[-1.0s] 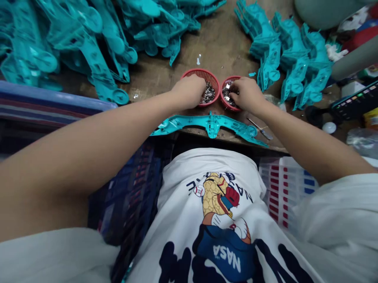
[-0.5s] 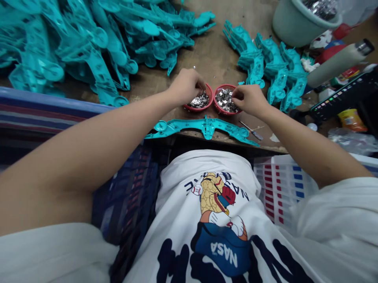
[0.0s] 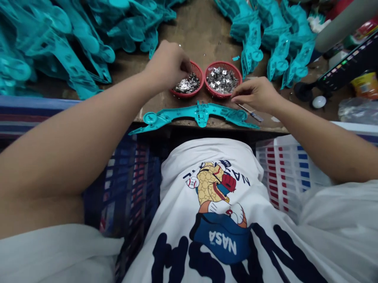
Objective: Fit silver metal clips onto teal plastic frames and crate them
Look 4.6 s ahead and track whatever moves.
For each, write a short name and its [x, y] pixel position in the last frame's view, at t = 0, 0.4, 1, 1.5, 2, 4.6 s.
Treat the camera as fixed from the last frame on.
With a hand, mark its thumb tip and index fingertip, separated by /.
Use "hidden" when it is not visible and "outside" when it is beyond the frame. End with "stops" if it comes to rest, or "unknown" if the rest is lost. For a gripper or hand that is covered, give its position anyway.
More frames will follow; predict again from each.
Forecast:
small silver metal clip: [234, 101] [229, 106] [225, 106] [222, 108] hidden hidden
thin metal hand tool: [250, 112] [250, 112] [250, 112] hidden hidden [243, 109]
left hand: [188, 80]/[190, 76] [180, 78]/[187, 75] [182, 81]/[182, 79] [188, 93]/[183, 90] [209, 71]/[194, 70] [204, 115]/[215, 113]
right hand: [226, 102]/[229, 100] [220, 112]/[223, 108] [220, 110]/[224, 108] [220, 111]/[222, 109] [215, 99]/[215, 95] [243, 111]/[250, 112]

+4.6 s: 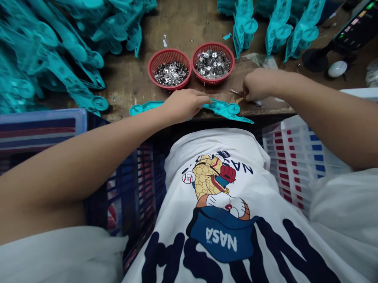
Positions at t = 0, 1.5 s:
thin metal hand tool: [243, 95] [218, 101]
right hand: [243, 97]/[250, 97] [222, 105]/[218, 109]

